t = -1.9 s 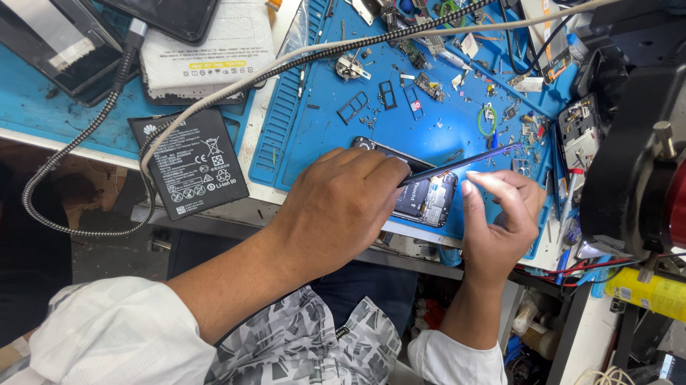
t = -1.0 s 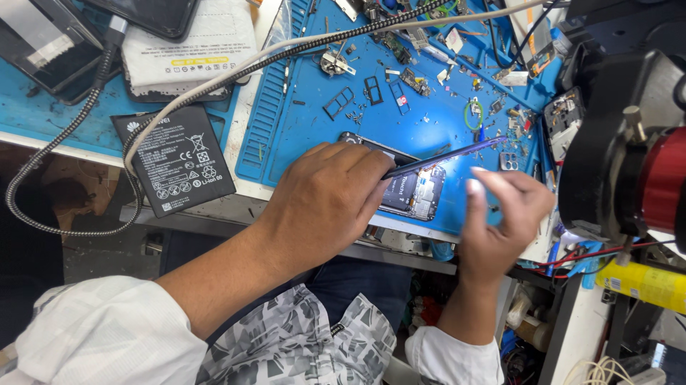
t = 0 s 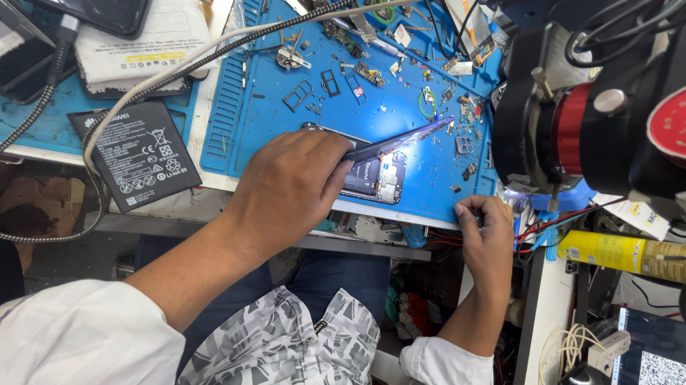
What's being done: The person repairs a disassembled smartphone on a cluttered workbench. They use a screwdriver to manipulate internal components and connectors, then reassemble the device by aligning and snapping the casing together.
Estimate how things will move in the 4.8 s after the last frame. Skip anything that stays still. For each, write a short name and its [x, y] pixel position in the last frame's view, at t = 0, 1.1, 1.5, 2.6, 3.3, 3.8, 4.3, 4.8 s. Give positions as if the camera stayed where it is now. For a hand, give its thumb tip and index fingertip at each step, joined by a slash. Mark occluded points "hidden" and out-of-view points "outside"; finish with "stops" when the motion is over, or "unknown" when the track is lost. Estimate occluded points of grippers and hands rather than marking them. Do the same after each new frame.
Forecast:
right hand: [458, 207]/[463, 206] [394, 156]/[420, 134] [398, 152]/[422, 133] [391, 166]/[397, 150] stops

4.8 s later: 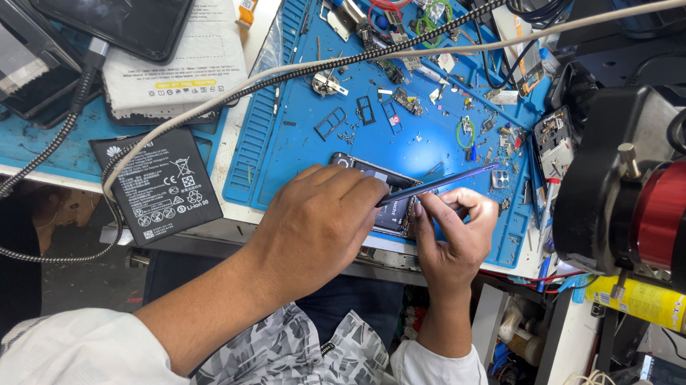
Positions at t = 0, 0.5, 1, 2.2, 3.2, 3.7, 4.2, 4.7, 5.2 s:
blue phone back cover: [416, 189] [416, 190] [419, 196] [429, 216] [423, 201] [424, 192] [424, 192] [431, 216] [463, 345]
opened smartphone body with black screen: [391, 205] [391, 205] [391, 205] [391, 205] [391, 205] [391, 199] [386, 180] [388, 190] [404, 276]
left hand: [377, 213]/[377, 195] [378, 213]/[379, 194] [377, 213]/[383, 193] [377, 206]/[379, 197] [373, 190]/[371, 184] [373, 186]/[373, 176] [374, 185]/[374, 175] [372, 211]/[386, 202] [386, 371]/[427, 366]
right hand: [419, 204]/[426, 193] [428, 205]/[433, 195] [486, 207]/[541, 185] [418, 318]/[373, 250] [474, 337]/[371, 242] [398, 246]/[371, 228] [384, 202]/[368, 218] [395, 215]/[373, 214] [415, 309]/[393, 282]

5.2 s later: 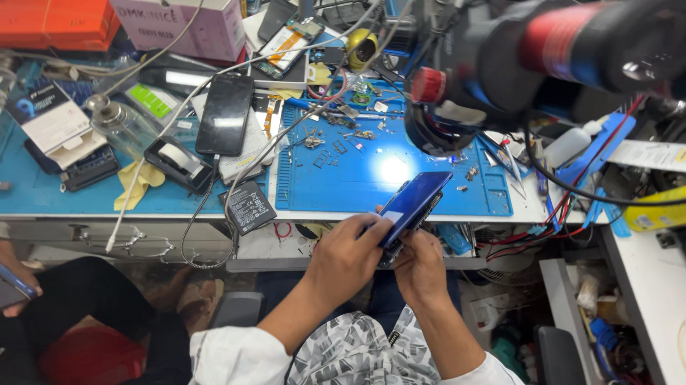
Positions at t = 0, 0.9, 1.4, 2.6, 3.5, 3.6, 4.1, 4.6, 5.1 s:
blue phone back cover: [407, 207] [407, 266] [364, 302] [348, 338] [352, 344] [352, 345] [346, 351] [331, 364] [323, 381]
opened smartphone body with black screen: [411, 228] [412, 273] [374, 305] [374, 330] [365, 339] [364, 339] [356, 347] [337, 359] [330, 370]
left hand: [378, 244]/[387, 221] [403, 288]/[388, 275] [370, 304]/[354, 308] [353, 349]/[339, 281] [353, 335]/[339, 292] [352, 337]/[339, 297] [347, 345]/[331, 304] [338, 367]/[325, 313] [323, 370]/[321, 335]
right hand: [408, 229]/[388, 219] [391, 290]/[379, 288] [362, 322]/[370, 327] [378, 362]/[369, 294] [362, 343]/[357, 304] [361, 345]/[355, 309] [362, 359]/[353, 325] outside/[337, 333] outside/[327, 348]

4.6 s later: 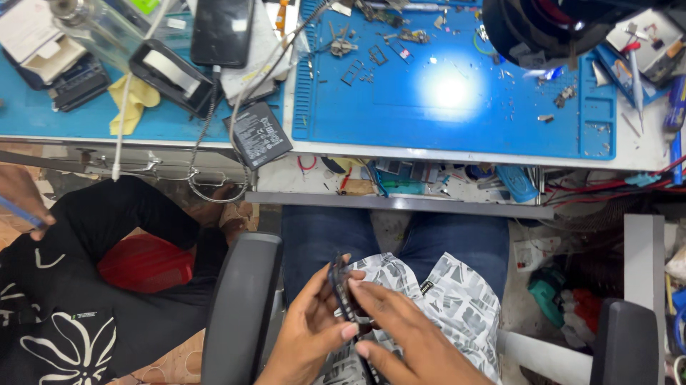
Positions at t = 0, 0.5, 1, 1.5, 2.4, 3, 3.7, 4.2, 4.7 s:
blue phone back cover: [347, 319] [338, 332] [333, 323] hidden hidden hidden hidden hidden hidden
opened smartphone body with black screen: [353, 318] [345, 325] [347, 319] [330, 308] [309, 319] [300, 334] [320, 351] [316, 327] [333, 335]
tiny phone part: hidden hidden hidden hidden hidden hidden [406, 346] [435, 116] hidden
left hand: [353, 327]/[345, 261] [337, 325]/[341, 281] [325, 300]/[353, 278] [296, 287]/[346, 268] [264, 291]/[324, 265] [256, 299]/[319, 277] [279, 297]/[352, 325] [274, 292]/[336, 278] [284, 300]/[351, 285]
right hand: [362, 347]/[356, 285] [348, 358]/[345, 297] [347, 352]/[354, 286] [396, 240]/[398, 222] [378, 199]/[379, 182] [378, 245]/[377, 237] [423, 338]/[420, 326] [437, 117]/[441, 116] [461, 124]/[466, 115]

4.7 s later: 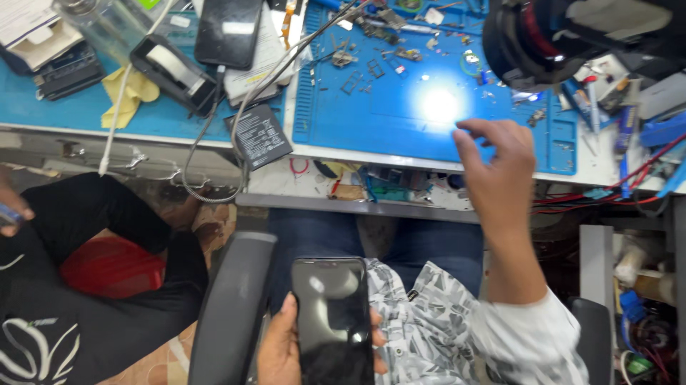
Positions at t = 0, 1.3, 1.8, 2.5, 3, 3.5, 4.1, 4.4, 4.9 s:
blue phone back cover: hidden [367, 348] [377, 345] [391, 330] [377, 325] [372, 328] [366, 322] [377, 323] [375, 317]
opened smartphone body with black screen: [333, 329] [373, 347] [381, 347] [394, 333] [377, 323] [371, 325] [366, 319] [376, 313] [374, 314]
left hand: [286, 296]/[350, 282] [346, 345]/[376, 320] [365, 341]/[370, 344] [391, 342]/[376, 340] [371, 342]/[362, 321] [365, 344]/[354, 322] [368, 338]/[357, 307] [360, 340]/[356, 305] [367, 330]/[366, 297]
right hand: [454, 136]/[458, 128] [369, 323]/[359, 303] [374, 331]/[370, 321] [407, 327]/[402, 318] [395, 334]/[388, 313] [390, 334]/[389, 315] [389, 327]/[386, 301] [406, 319]/[402, 290] [376, 327]/[379, 296]

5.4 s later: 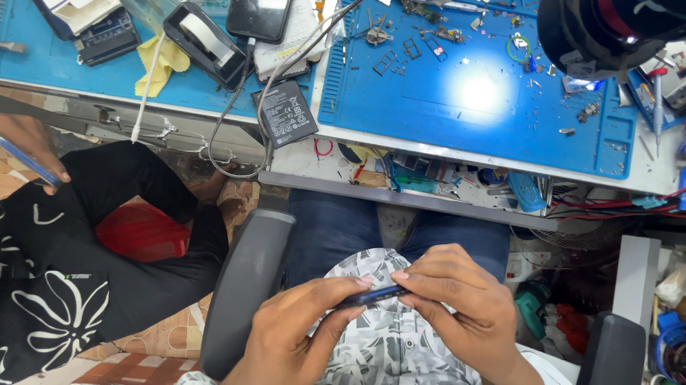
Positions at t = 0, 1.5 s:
blue phone back cover: [377, 296] [385, 315]
opened smartphone body with black screen: [377, 293] [385, 313]
left hand: [356, 310]/[359, 284] [377, 328]/[371, 312]
right hand: [399, 300]/[401, 276] [385, 329]/[390, 307]

